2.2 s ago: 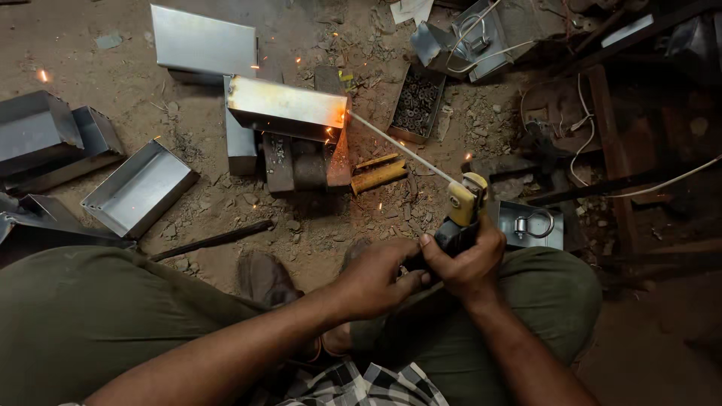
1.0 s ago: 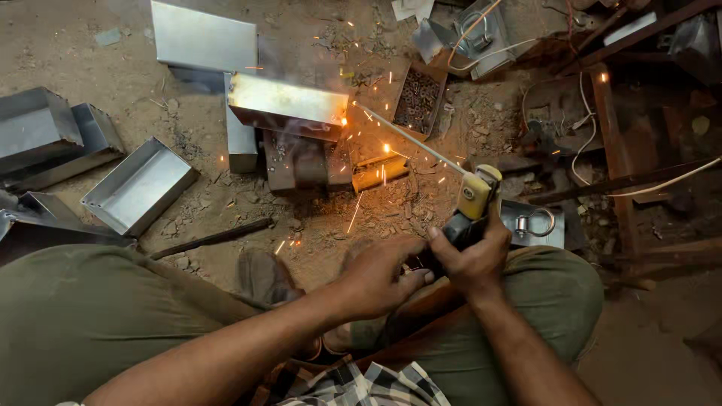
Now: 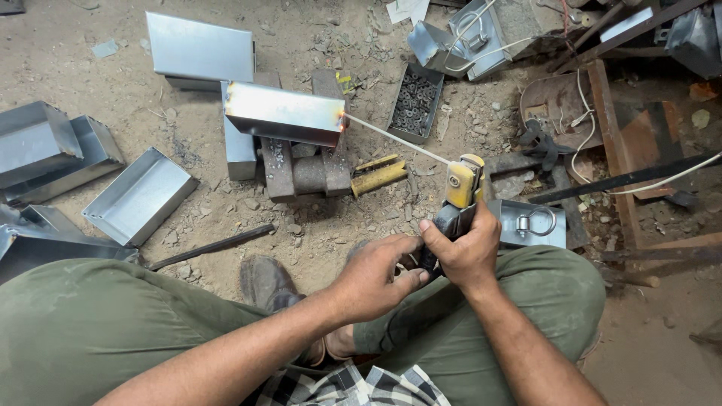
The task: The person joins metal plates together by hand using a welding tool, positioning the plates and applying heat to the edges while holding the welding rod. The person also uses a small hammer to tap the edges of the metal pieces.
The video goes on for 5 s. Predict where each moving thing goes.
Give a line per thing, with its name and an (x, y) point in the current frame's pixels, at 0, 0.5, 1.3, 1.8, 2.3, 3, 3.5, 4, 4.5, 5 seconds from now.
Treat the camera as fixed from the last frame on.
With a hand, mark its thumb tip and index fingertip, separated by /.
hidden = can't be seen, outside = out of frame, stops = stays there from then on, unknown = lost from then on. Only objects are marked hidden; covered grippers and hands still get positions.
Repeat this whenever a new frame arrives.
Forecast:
yellow and black welding electrode holder with rod: (456, 208) (464, 206) (459, 198) (460, 199) (467, 198) (472, 197) stops
left hand: (427, 278)/(426, 246) (425, 276)/(430, 248) (425, 277)/(426, 248) (424, 276)/(426, 236) (424, 279)/(426, 236) (277, 130)/(286, 120) (289, 116)/(277, 124) (287, 127)/(280, 131) (276, 86)/(274, 92) (289, 121)/(289, 109)
right hand: (423, 221)/(449, 208) (428, 219)/(451, 213) (427, 210)/(446, 210) (428, 211)/(447, 205) (433, 210)/(449, 208) (444, 200)/(461, 200) stops

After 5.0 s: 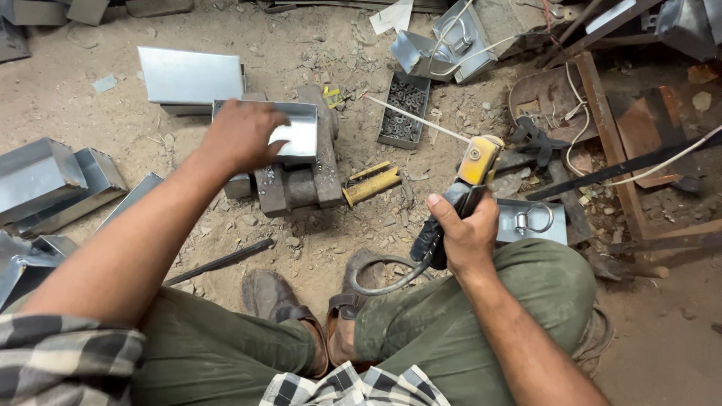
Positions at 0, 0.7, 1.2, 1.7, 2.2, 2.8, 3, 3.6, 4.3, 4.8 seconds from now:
yellow and black welding electrode holder with rod: (463, 191) (449, 197) (441, 205) (438, 211) (438, 213) (436, 213) (436, 212) (440, 212) (439, 214) (446, 213)
rectangular sheet metal box: (266, 131) (278, 139) (282, 131) (272, 127) stops
left hand: (282, 135)/(281, 124) (278, 128)/(286, 120) (287, 150)/(288, 103) (416, 284)/(400, 259) (412, 272)/(404, 262) (413, 275)/(399, 267) (414, 271)/(407, 258) stops
right hand: (433, 197)/(449, 198) (415, 207)/(439, 203) (408, 216)/(433, 202) (405, 225)/(429, 211) (404, 226)/(429, 209) (404, 226)/(428, 211) (406, 226)/(428, 210) (409, 226)/(433, 209) (407, 229)/(430, 211) (413, 228)/(439, 209)

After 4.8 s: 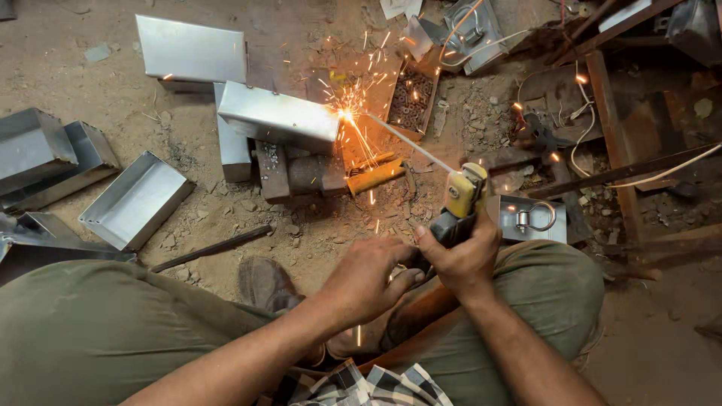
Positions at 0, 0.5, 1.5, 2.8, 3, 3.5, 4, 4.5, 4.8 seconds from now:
left hand: (419, 277)/(410, 263) (418, 278)/(406, 266) (420, 280)/(414, 263) (421, 288)/(407, 278) (421, 288)/(407, 279) (428, 276)/(425, 262) (424, 292)/(407, 283) (423, 292)/(406, 286) (422, 289)/(417, 287)
right hand: (420, 229)/(447, 212) (415, 226)/(437, 211) (421, 228)/(446, 220) (417, 238)/(439, 222) (416, 238)/(439, 217) (427, 241)/(452, 200) (421, 241)/(448, 223) (420, 243)/(444, 227) (419, 245)/(443, 229)

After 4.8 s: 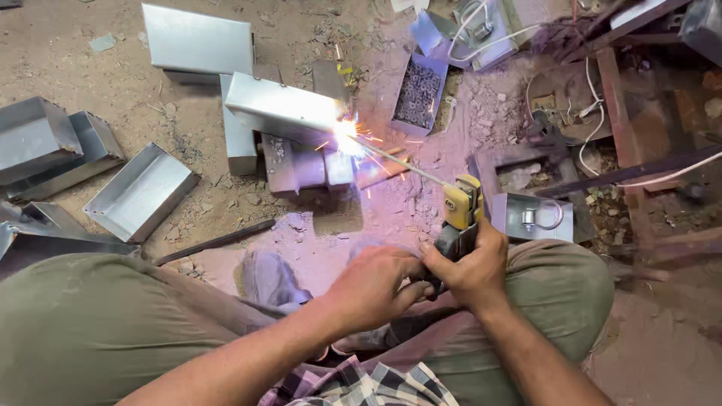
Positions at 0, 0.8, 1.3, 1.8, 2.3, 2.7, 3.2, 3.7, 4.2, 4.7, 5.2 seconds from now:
yellow and black welding electrode holder with rod: (458, 229) (458, 226) (433, 232) (409, 241) (462, 223) (447, 223) (455, 222) stops
rectangular sheet metal box: (285, 109) (285, 109) (297, 112) (297, 108) (299, 103) stops
left hand: (427, 291)/(422, 288) (328, 210)/(319, 194) (302, 136)/(309, 94) (303, 129)/(301, 86) (306, 122)/(300, 79) (308, 124)/(299, 82) (308, 124)/(300, 87) (308, 124)/(300, 83) (310, 121)/(301, 86) (308, 124)/(299, 85) (307, 122)/(295, 100)
right hand: (424, 246)/(448, 229) (429, 242)/(449, 232) (420, 254)/(437, 233) (397, 252)/(424, 228) (431, 234)/(452, 221) (414, 232)/(439, 221) (420, 230)/(445, 226) (417, 231)/(441, 224) (427, 235)/(447, 203) (420, 230)/(442, 230) (423, 236)/(440, 219)

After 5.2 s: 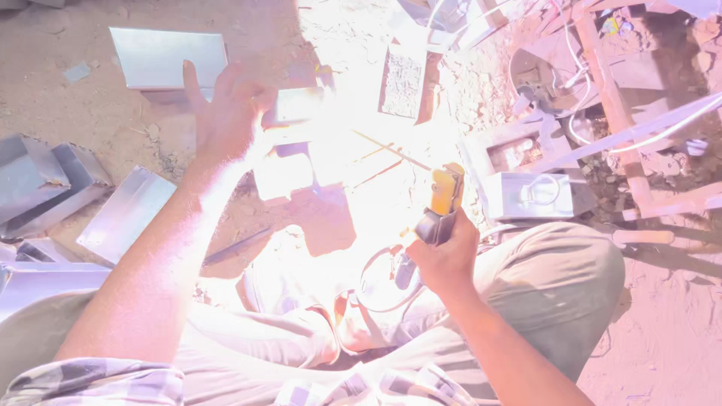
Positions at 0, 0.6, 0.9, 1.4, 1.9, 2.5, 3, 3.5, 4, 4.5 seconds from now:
yellow and black welding electrode holder with rod: (439, 215) (448, 213) (449, 213) (454, 212) (456, 214) (439, 223) (462, 206) (419, 199) (411, 205) (416, 211)
rectangular sheet metal box: (271, 113) (271, 115) (270, 118) (269, 138) (276, 109) (261, 110) (253, 108) (257, 119) (263, 122) (273, 125)
left hand: (284, 133)/(268, 113) (284, 135)/(271, 102) (284, 136)/(272, 94) (286, 158)/(276, 125) (267, 95)/(261, 100) (251, 108)/(255, 117) (259, 110)/(243, 108) (266, 134)/(264, 89) (278, 141)/(272, 90) (281, 136)/(278, 114)
right hand: (410, 235)/(425, 216) (415, 223)/(433, 220) (416, 223)/(435, 220) (419, 222)/(440, 216) (422, 223)/(443, 218) (403, 235)/(431, 221) (465, 189)/(456, 197) (441, 181)/(426, 183) (433, 192)/(426, 197) (247, 272)/(236, 253)

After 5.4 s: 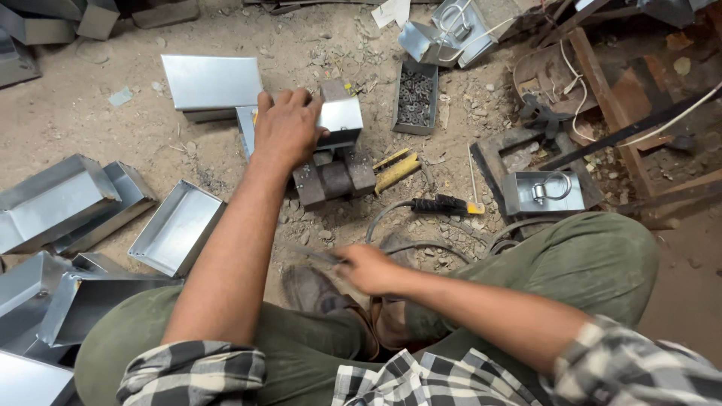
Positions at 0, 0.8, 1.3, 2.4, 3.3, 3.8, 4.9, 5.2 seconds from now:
rectangular sheet metal box: (311, 122) (320, 131) (312, 133) (329, 134) (318, 133) (310, 136) (314, 138) (311, 142)
small metal hammer: (322, 256) (383, 187) (381, 200) (404, 184) (392, 182) (365, 205) (413, 158) (416, 157)
left hand: (326, 137)/(320, 104) (330, 141)/(326, 115) (341, 147)/(333, 118) (339, 150)/(335, 115) (328, 150)/(319, 121) (316, 147)/(312, 116) (310, 154)/(314, 122) (310, 153)/(313, 121)
right hand: (335, 271)/(324, 254) (377, 211)/(378, 189) (367, 230)/(365, 211) (385, 220)/(384, 202) (374, 223)/(372, 206) (366, 237)/(364, 220) (401, 186)/(400, 202) (406, 185)/(404, 202)

